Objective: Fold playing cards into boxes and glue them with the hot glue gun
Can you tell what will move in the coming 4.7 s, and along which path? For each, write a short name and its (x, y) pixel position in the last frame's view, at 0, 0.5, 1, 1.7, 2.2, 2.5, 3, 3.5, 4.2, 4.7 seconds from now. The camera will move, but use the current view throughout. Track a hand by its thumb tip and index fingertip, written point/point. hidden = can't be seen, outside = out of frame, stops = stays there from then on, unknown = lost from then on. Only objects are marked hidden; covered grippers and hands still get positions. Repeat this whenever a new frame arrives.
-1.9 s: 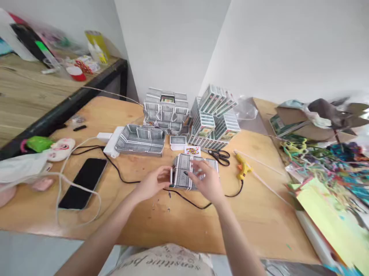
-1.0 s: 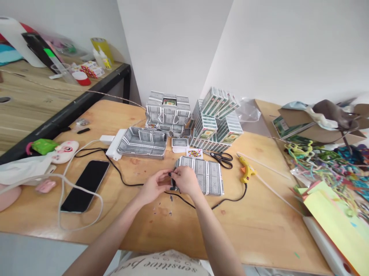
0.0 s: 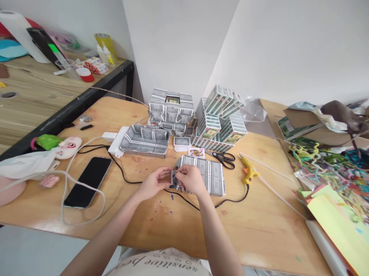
left hand: (172, 186)/(172, 171) (173, 186)/(174, 171) (174, 179)/(173, 170) (176, 176)/(179, 173) (175, 179)/(179, 172) (176, 176)/(179, 173) (177, 184)/(182, 174) (177, 184)/(180, 177) (179, 185)/(179, 172) (179, 184)/(179, 171)
right hand: (178, 175)/(176, 177) (196, 156)/(196, 148) (181, 195)/(186, 161) (179, 189)/(186, 162) stops

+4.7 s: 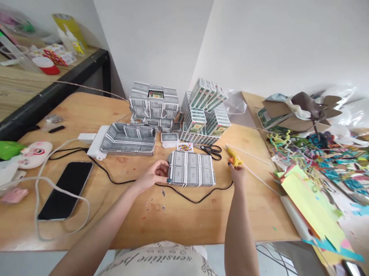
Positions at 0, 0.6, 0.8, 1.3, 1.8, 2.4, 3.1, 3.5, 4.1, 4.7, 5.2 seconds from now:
yellow hot glue gun: (235, 158) (243, 163) (211, 161) (185, 162) (179, 159) (179, 162) (179, 163) (180, 165) (182, 168) (230, 172) (222, 173)
left hand: (169, 180)/(168, 168) (168, 181)/(168, 169) (168, 182)/(168, 169) (169, 183)/(168, 169) (169, 183)/(168, 169) (171, 186)/(168, 169) (171, 186)/(168, 168) (171, 186)/(169, 169) (172, 186)/(168, 167) (174, 186)/(171, 168) (174, 184)/(172, 167)
right hand: (231, 164)/(230, 167) (234, 173)/(236, 173) (206, 168)/(212, 174) (194, 168)/(197, 162) (193, 162)/(193, 157) (191, 166)/(194, 162) (192, 167)/(193, 163) (193, 171)/(194, 168) (194, 175)/(195, 172) (225, 175)/(229, 181) (222, 171)/(223, 169)

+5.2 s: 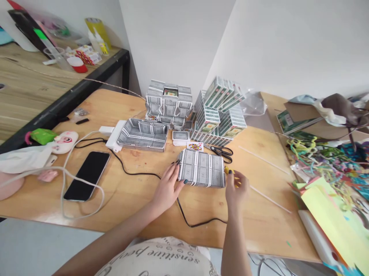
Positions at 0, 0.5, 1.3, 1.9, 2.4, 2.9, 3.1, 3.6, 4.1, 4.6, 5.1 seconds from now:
yellow hot glue gun: (233, 176) (240, 183) stops
left hand: (182, 182)/(181, 164) (183, 181)/(182, 165) (183, 180)/(183, 168) (182, 180)/(183, 168) (183, 180)/(184, 170) (184, 180)/(188, 173) (184, 182)/(187, 173) (189, 189)/(195, 176) (180, 181)/(188, 171) (183, 184)/(182, 169) (183, 183)/(181, 164)
right hand: (232, 174)/(234, 172) (217, 171)/(223, 165) (216, 170)/(223, 165) (216, 170)/(221, 165) (215, 170)/(221, 165) (215, 171)/(221, 165) (215, 171)/(221, 165) (216, 171)/(221, 165) (218, 173)/(221, 165) stops

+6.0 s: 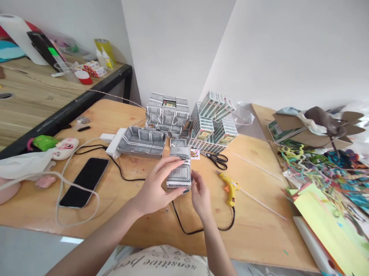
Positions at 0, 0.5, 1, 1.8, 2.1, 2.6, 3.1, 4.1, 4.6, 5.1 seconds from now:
grey patterned playing-card box: (179, 167) (186, 173) (186, 170) (182, 166) (178, 166) (177, 170) (178, 167) (169, 167) (169, 168) (167, 169)
left hand: (182, 185)/(184, 162) (178, 191)/(193, 171) (178, 190)/(186, 168) (173, 185)/(183, 165) (168, 183)/(182, 164) (169, 184)/(178, 173) (169, 184)/(178, 169) (158, 183)/(170, 168) (159, 184)/(164, 177) (154, 182)/(161, 176)
right hand: (193, 180)/(191, 172) (191, 196)/(188, 174) (192, 192)/(192, 171) (189, 188)/(186, 166) (184, 187)/(183, 166) (184, 186)/(183, 174) (183, 187)/(182, 173) (176, 187)/(174, 173) (176, 188)/(175, 175) (176, 185)/(176, 179)

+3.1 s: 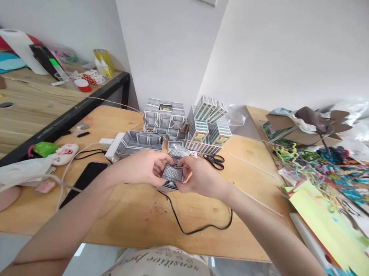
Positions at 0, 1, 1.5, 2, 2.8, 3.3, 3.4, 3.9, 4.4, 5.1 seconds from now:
grey patterned playing-card box: (174, 167) (166, 167) (166, 168) (164, 169) (165, 168) (165, 168) (166, 167) (167, 167) (166, 168) (170, 167)
left hand: (166, 182)/(174, 169) (155, 182)/(166, 168) (156, 183)/(162, 177) (152, 181)/(158, 176) (154, 181)/(158, 175) (157, 180)/(161, 174) (159, 179)/(162, 172) (160, 180)/(163, 171) (162, 181)/(163, 174) (165, 179)/(168, 169)
right hand: (179, 186)/(179, 172) (172, 186)/(170, 172) (173, 187)/(171, 175) (172, 184)/(172, 178) (171, 183)/(169, 176) (170, 180)/(167, 173) (169, 181)/(168, 172) (170, 182)/(171, 174) (170, 181)/(170, 176) (180, 183)/(183, 164)

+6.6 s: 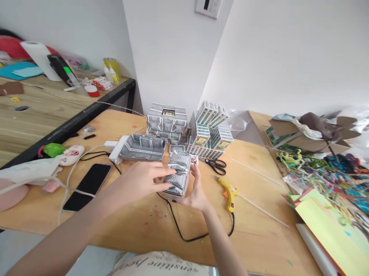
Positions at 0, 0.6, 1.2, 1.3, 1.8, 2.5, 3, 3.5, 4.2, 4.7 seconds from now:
grey patterned playing-card box: (178, 174) (174, 177) (173, 177) (173, 178) (178, 184) (187, 187) (190, 181) (189, 184) (193, 190) (192, 175)
left hand: (171, 186)/(175, 176) (164, 191)/(170, 180) (164, 189)/(168, 184) (165, 188)/(168, 183) (157, 191)/(162, 186) (160, 193)/(163, 191) (163, 175)/(163, 170) (169, 192)/(168, 166) (180, 213)/(185, 192) unknown
right hand: (175, 200)/(194, 166) (176, 204)/(185, 164) (178, 201)/(185, 163) (178, 201)/(185, 164) (182, 203)/(185, 169) (219, 184)/(211, 180) (219, 184)/(217, 171) (208, 172)/(215, 158) (193, 185)/(189, 182) (189, 178)/(184, 176)

